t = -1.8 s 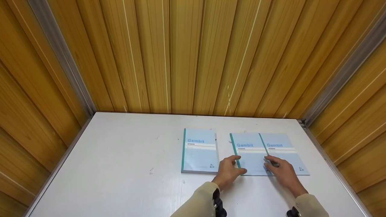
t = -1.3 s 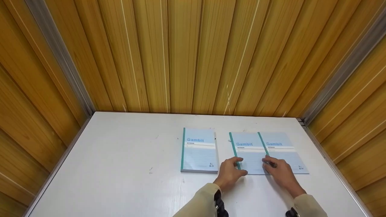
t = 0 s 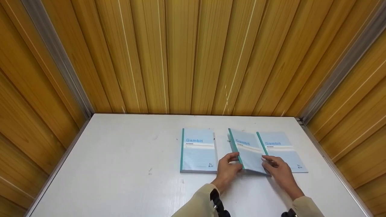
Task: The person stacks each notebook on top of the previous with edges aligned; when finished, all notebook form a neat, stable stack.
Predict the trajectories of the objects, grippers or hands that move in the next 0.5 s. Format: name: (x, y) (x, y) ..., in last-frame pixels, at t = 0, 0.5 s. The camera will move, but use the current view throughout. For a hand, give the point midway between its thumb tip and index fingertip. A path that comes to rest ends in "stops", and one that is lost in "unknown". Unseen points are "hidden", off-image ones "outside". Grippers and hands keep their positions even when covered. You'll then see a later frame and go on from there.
left hand: (244, 162) (237, 159)

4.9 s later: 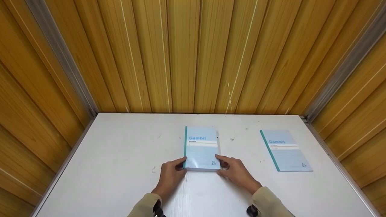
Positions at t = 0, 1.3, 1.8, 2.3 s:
left hand: (189, 166) (191, 168) (209, 158) (237, 158)
right hand: (219, 166) (224, 166) (248, 158) (270, 154)

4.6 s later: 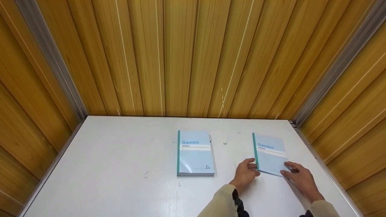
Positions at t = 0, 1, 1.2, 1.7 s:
light blue Gambit notebook: (271, 154) (267, 156) (264, 154) (254, 148)
left hand: (261, 168) (259, 163) (256, 160) (244, 157)
right hand: (286, 168) (284, 168) (282, 166) (274, 161)

